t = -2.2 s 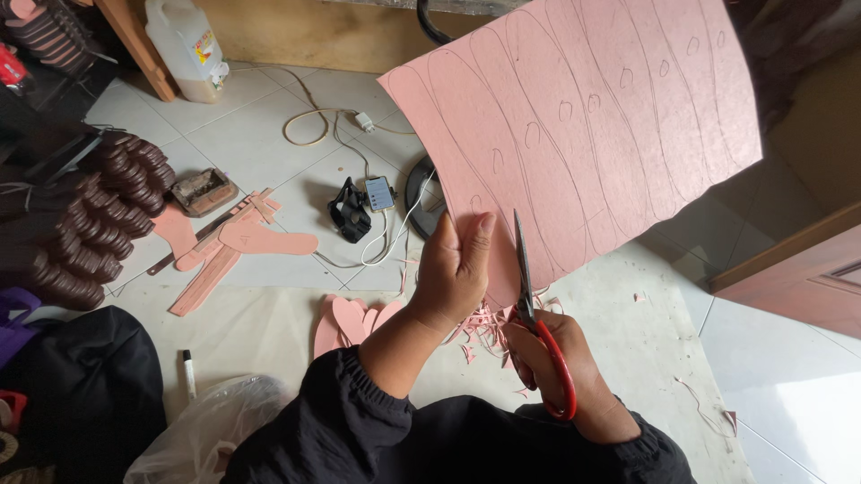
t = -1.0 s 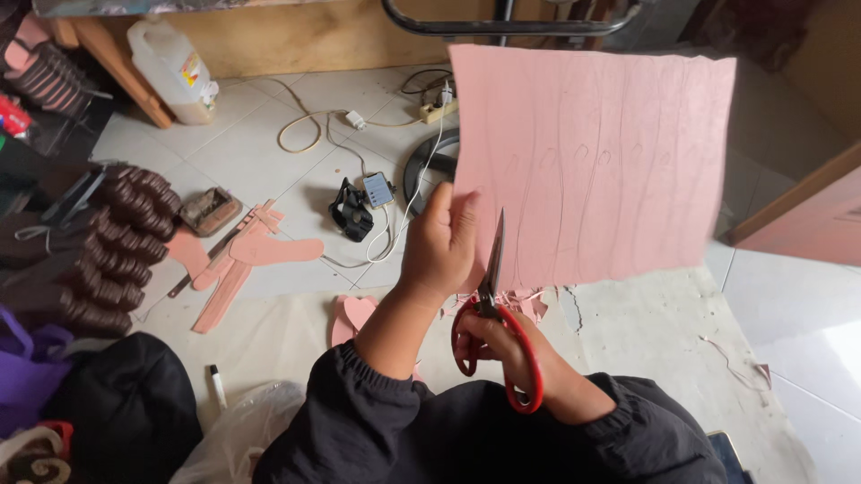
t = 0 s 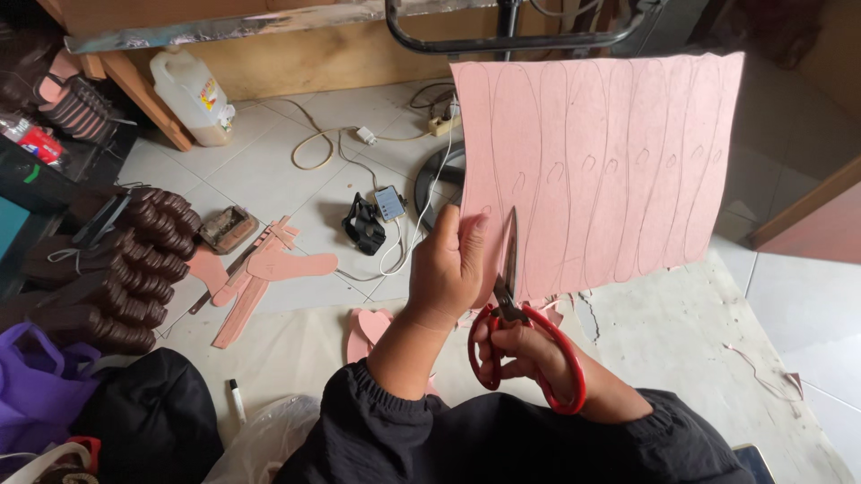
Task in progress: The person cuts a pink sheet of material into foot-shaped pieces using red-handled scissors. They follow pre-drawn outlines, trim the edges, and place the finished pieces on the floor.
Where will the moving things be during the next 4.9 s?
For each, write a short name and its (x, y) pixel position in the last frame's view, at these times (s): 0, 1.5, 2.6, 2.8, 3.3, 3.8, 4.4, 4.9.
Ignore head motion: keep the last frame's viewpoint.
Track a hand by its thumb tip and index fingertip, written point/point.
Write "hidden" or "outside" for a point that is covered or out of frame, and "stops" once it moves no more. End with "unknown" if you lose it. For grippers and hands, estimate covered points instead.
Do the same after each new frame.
pink sheet with drawn outlines: (599, 168) (589, 157) (618, 144) (599, 140) (615, 130) (608, 127) (588, 137) (598, 132)
red-handled scissors: (509, 309) (510, 305) (518, 307) (519, 309) (525, 311) stops
left hand: (485, 218)/(474, 224) (461, 205)/(467, 225) (472, 210)/(476, 229) stops
right hand: (501, 330)/(484, 350) (504, 321)/(482, 331) (511, 328)/(497, 340) (508, 331)/(500, 343) (509, 326)/(509, 348) (518, 329)/(521, 343) stops

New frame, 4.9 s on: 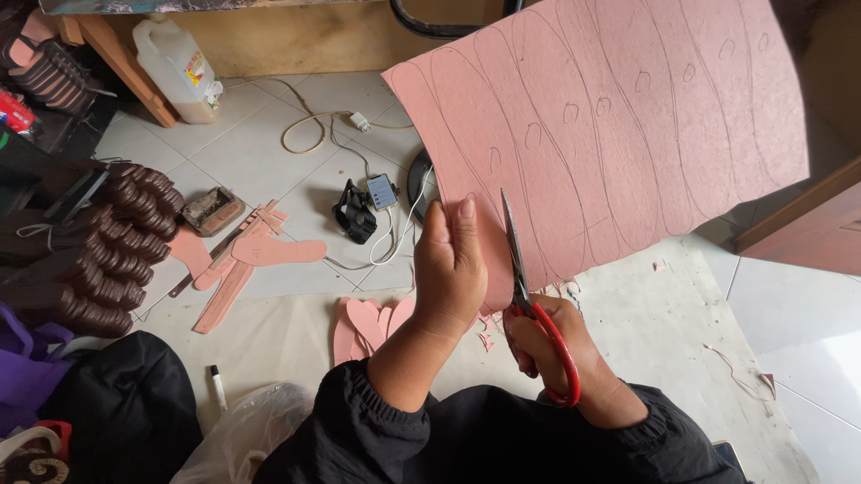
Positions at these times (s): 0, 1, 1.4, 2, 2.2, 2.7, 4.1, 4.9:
pink sheet with drawn outlines: (601, 128) (575, 165) (597, 175) (571, 171) (585, 173) (587, 167) (612, 158) (599, 168)
red-handled scissors: (523, 302) (506, 305) (500, 304) (503, 311) (506, 305) (506, 303) (517, 305) (501, 316)
left hand: (466, 205)/(473, 220) (479, 207)/(471, 211) (466, 204)/(467, 213) (453, 205)/(449, 213) (462, 208)/(463, 221) (472, 215)/(468, 235) (479, 217)/(473, 241) (450, 192)/(453, 201)
right hand: (512, 324)/(513, 338) (496, 325)/(494, 354) (495, 326)/(486, 347) (506, 326)/(488, 351) (499, 324)/(485, 340) (501, 319)/(493, 343) (512, 327)/(515, 350) (494, 340)/(497, 353)

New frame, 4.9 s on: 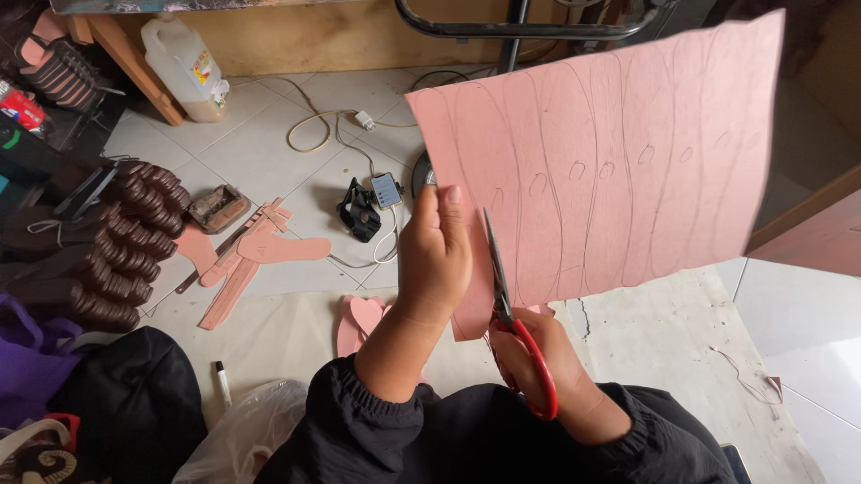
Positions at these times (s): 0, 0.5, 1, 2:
pink sheet with drawn outlines: (603, 168) (593, 200) (603, 193) (590, 213)
left hand: (453, 191)/(456, 200) (471, 204)/(467, 216) (470, 203)/(466, 217) (477, 210)/(471, 219)

